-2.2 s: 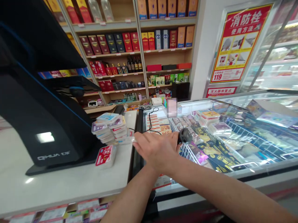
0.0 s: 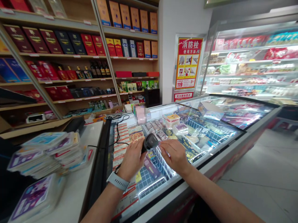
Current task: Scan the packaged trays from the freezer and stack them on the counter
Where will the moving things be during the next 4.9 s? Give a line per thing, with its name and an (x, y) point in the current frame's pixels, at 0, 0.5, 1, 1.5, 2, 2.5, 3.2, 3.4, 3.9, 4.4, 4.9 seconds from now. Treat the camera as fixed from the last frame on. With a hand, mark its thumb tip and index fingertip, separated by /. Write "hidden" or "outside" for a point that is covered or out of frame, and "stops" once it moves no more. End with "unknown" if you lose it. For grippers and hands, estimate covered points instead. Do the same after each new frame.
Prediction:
purple-label packaged tray: (180, 128) (180, 128) (179, 129) (177, 130) (174, 131) (171, 132) (164, 126) (162, 127) stops
right hand: (162, 149)/(159, 147) (176, 130)/(184, 122) (177, 131)/(184, 127) (179, 135)/(182, 126) (176, 136)/(179, 127) (175, 138)/(177, 128) (166, 132)/(170, 122) (164, 132)/(168, 122) (163, 134)/(168, 125) stops

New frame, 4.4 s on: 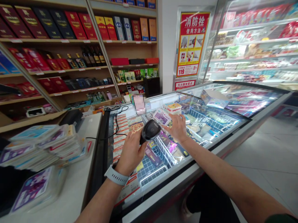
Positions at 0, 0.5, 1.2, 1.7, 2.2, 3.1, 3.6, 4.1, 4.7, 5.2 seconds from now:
purple-label packaged tray: (162, 118) (162, 118) (161, 118) (165, 112) (68, 159) (33, 186) (29, 189) (33, 183) stops
right hand: (162, 126)/(169, 115) (162, 126)/(168, 115) (162, 126)/(169, 115) (164, 121)/(172, 110) (58, 187)/(91, 150) outside/(40, 181) outside/(49, 187) (144, 145)/(145, 144) (176, 123)/(177, 122) (185, 122)/(183, 112)

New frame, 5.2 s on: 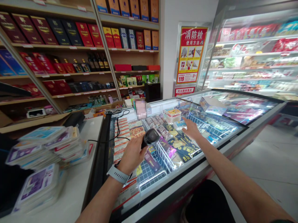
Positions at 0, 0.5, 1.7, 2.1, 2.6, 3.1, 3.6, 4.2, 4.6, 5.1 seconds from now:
blue-label packaged tray: (180, 125) (180, 126) (174, 126) (171, 128) (171, 128) (169, 132) stops
right hand: (184, 128)/(183, 118) (182, 130)/(185, 120) (182, 130)/(181, 123) (180, 127)/(178, 126) (177, 129)/(178, 126) (175, 124)/(174, 122) (150, 118)/(147, 117) (152, 119)/(151, 116) (174, 127)/(176, 122) (173, 137)/(176, 132)

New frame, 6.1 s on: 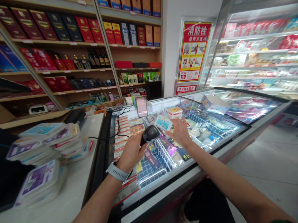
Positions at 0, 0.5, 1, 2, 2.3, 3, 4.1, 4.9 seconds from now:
blue-label packaged tray: (163, 123) (160, 122) (160, 122) (160, 123) (162, 120) (73, 153) (30, 182) (30, 180)
right hand: (165, 130)/(170, 121) (162, 130)/(167, 122) (161, 130)/(167, 122) (161, 130)/(167, 123) (162, 129)/(169, 121) (63, 174)/(95, 148) outside/(38, 171) (144, 136)/(144, 128)

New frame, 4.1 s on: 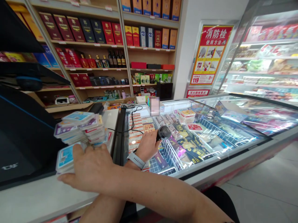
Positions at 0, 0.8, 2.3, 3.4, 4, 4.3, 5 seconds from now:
red-label packaged tray: (195, 128) (195, 128) (192, 130) (187, 130) (176, 125) stops
right hand: (50, 177)/(78, 148) (161, 132)/(161, 125) (190, 133)/(190, 129) (194, 131)/(193, 129) (183, 125)/(183, 126) (183, 127)/(183, 129) (182, 126)/(182, 128)

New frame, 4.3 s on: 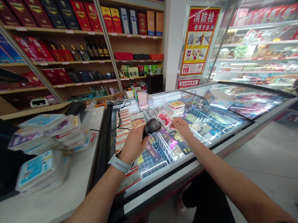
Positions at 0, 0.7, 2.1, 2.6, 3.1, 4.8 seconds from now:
black handheld barcode scanner: (152, 127) (152, 127) (152, 127) (152, 129) hidden (145, 132)
red-label packaged tray: (164, 119) (163, 119) (163, 118) (166, 112) (58, 146) (4, 178)
right hand: (171, 120)/(172, 122) (171, 119)/(171, 121) (170, 120)/(170, 121) (172, 116)/(172, 115) (85, 146)/(86, 147) (121, 119)/(123, 110)

